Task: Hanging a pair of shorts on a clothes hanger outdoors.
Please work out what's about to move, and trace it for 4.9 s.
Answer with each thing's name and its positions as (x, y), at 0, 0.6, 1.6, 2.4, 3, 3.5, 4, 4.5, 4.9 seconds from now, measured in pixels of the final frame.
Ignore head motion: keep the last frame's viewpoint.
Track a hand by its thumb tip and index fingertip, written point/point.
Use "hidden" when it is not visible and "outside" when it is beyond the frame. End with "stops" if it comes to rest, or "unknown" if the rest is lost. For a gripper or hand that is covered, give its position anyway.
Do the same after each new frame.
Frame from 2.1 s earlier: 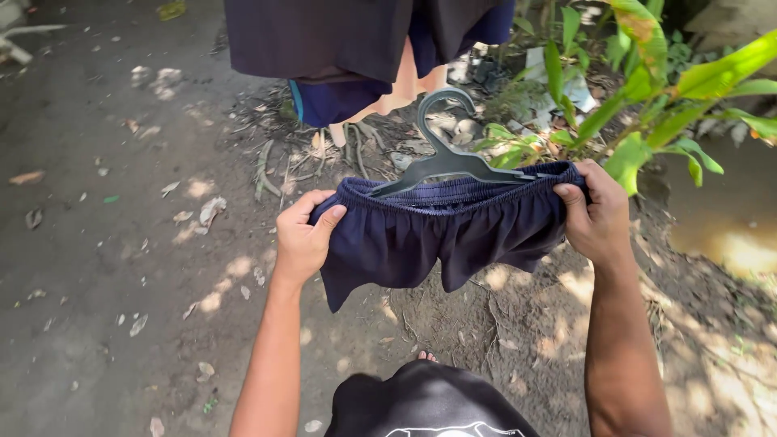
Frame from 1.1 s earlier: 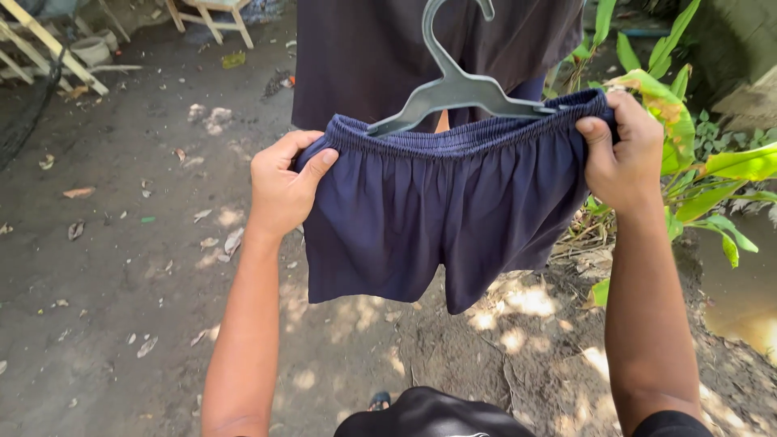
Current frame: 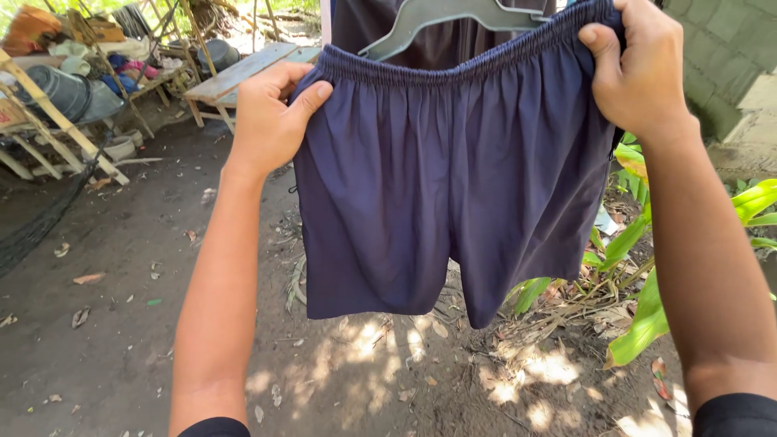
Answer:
navy blue shorts: (454, 180) (451, 114) (460, 103) (449, 102) (443, 136) (447, 147) (458, 153) (464, 170) (460, 174)
gray plastic hanger: (449, 10) outside outside hidden hidden hidden hidden hidden hidden
left hand: (324, 93)/(325, 78) outside outside (343, 33)/outside (341, 199)/(306, 173) (358, 261)/(330, 260) (335, 269)/(328, 263) (325, 285)/(319, 279) (341, 284)/(340, 276)
right hand: (589, 26)/(598, 17) outside outside unknown

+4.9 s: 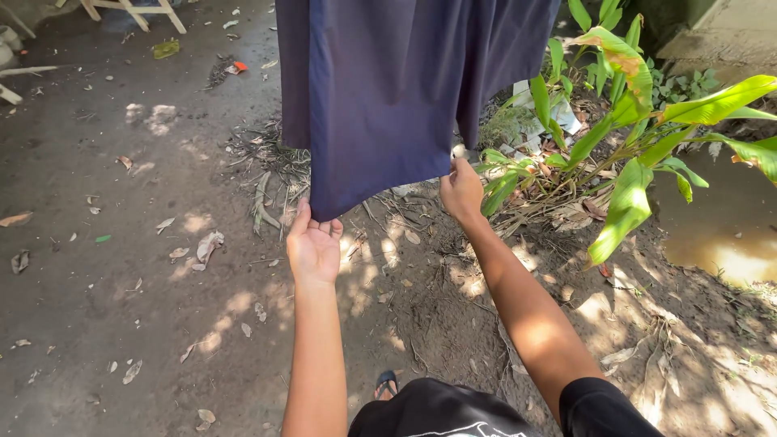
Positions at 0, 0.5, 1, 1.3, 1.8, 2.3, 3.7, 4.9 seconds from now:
navy blue shorts: (425, 79) (424, 85) (415, 80) (404, 77) (405, 99) (401, 94) (389, 69) (441, 61)
left hand: (306, 204)/(303, 196) (293, 206)/(289, 200) (292, 202)/(295, 195) (275, 202)/(278, 194) (284, 213)/(293, 206) (337, 217)/(345, 213) (454, 158)/(459, 159) (463, 176)/(465, 170)
right hand: (448, 173)/(448, 170) (447, 182)/(449, 185) (430, 184)/(443, 188) (432, 193)/(445, 200) (468, 218)/(478, 223) (530, 238)/(539, 244) (536, 101)/(557, 71) (618, 127)/(613, 122)

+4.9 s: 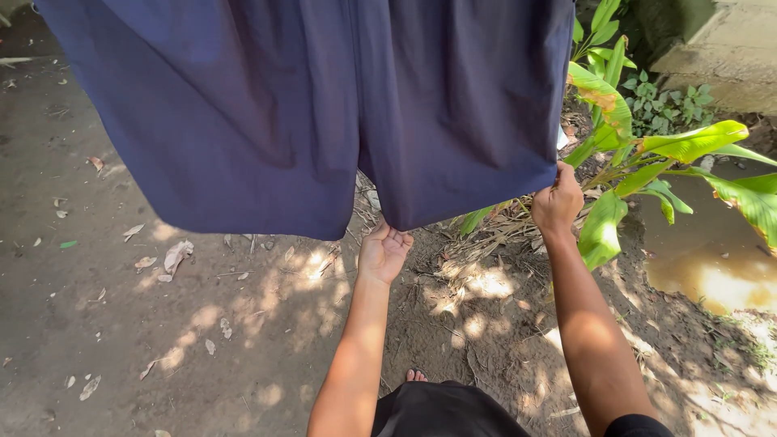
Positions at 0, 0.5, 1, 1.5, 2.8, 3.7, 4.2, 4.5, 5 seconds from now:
navy blue shorts: (346, 97) (360, 100) (359, 97) (370, 98) (387, 89) (367, 101) (362, 94) (358, 84) (349, 20)
left hand: (388, 218)/(389, 213) (393, 223)/(394, 216) (390, 222)/(396, 224) (386, 221)/(393, 228) (355, 239)/(355, 234) (194, 277)/(196, 258) (212, 276)/(209, 272) (198, 272)/(205, 277) (184, 258)/(183, 252)
right hand: (552, 171)/(547, 165) (552, 187)/(545, 182) (543, 183)/(534, 184) (535, 188)/(529, 190) (502, 184)/(501, 189) (354, 224)/(357, 218) (354, 211)/(356, 224) (339, 231)/(351, 246) (291, 131)/(296, 125)

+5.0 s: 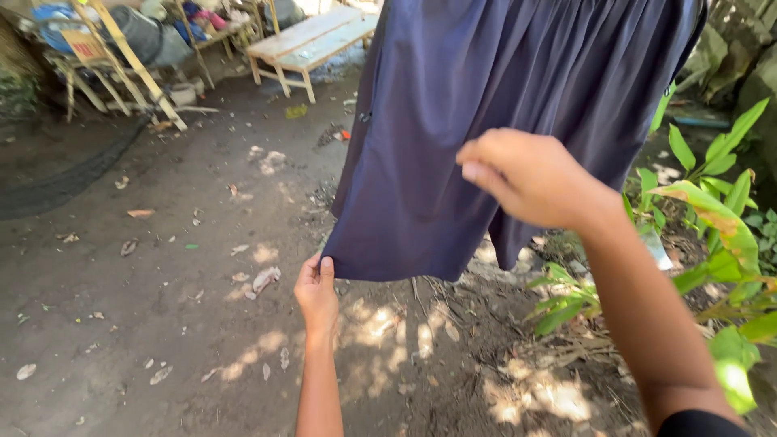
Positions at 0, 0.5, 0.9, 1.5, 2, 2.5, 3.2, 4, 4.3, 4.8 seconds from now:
navy blue shorts: (510, 103) (513, 127) (522, 112) (519, 118) (524, 125) (529, 122) (519, 127) (534, 123) stops
left hand: (327, 258)/(326, 254) (344, 185)/(342, 172) (428, 72)/(406, 51) (406, 49)/(402, 52) (408, 66)/(404, 63) (404, 76)/(405, 73) (374, 138)/(375, 132) (381, 172)/(380, 166) (373, 201)/(373, 193) (359, 210)/(359, 205)
right hand: (468, 172)/(469, 169) (438, 20)/outside (424, 16)/outside (419, 20)/outside (423, 23)/(427, 25) (420, 45)/(425, 36) (425, 62)/(412, 63) (404, 127)/(404, 122) (411, 124)/(407, 125) (385, 170)/(384, 162)

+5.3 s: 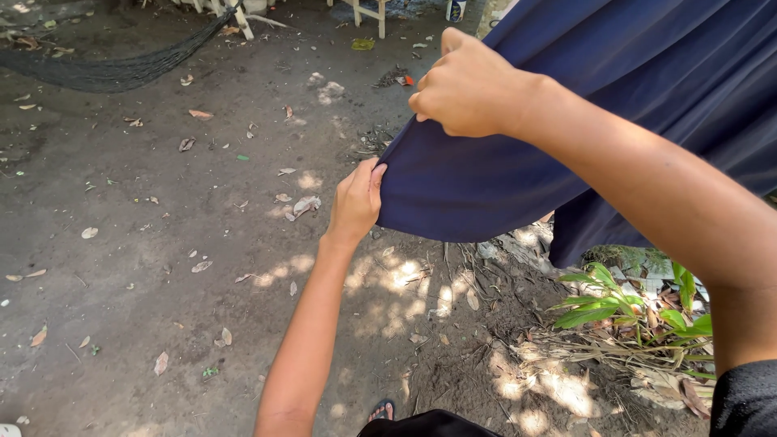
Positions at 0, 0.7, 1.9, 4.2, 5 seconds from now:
navy blue shorts: (595, 91) (581, 89) (647, 118) (633, 115) (627, 120)
left hand: (380, 172)/(382, 164) (354, 198)/(357, 196) (354, 185)/(356, 188) outside outside
right hand: (434, 115)/(436, 108) (446, 106)/(436, 109) outside outside outside

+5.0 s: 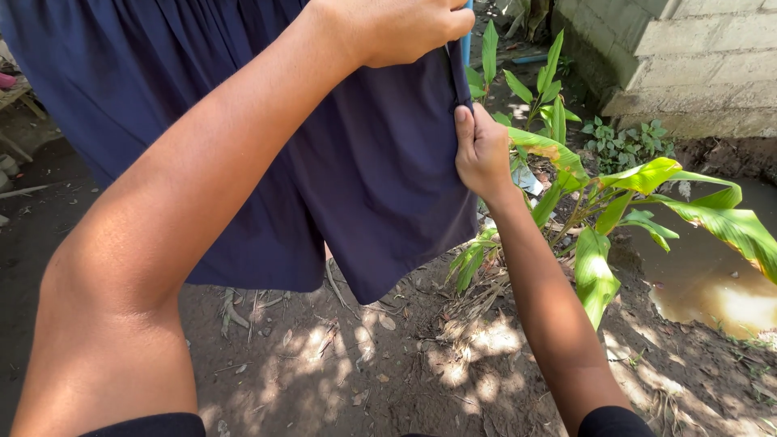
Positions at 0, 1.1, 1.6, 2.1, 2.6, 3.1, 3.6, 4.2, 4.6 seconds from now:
navy blue shorts: (297, 134) (303, 126) (308, 130) (309, 127) (302, 140) (298, 146) (295, 151) (297, 154) (300, 162)
left hand: (417, 22)/(431, 27) (461, 114)/(466, 100) (458, 144)/(463, 138) (461, 138)/(462, 137) (472, 172)/(473, 176) (472, 167)/(467, 173) (473, 165)/(463, 174) (517, 224)/(528, 213) (369, 280)/(380, 270)
right hand: (460, 110)/(461, 134) (485, 153)/(479, 167) (488, 180)/(484, 191) (500, 196)/(497, 212) (471, 201)/(478, 179) (479, 209)/(480, 221) (492, 238)/(490, 253) (503, 238)/(498, 251) (497, 230)/(494, 225)

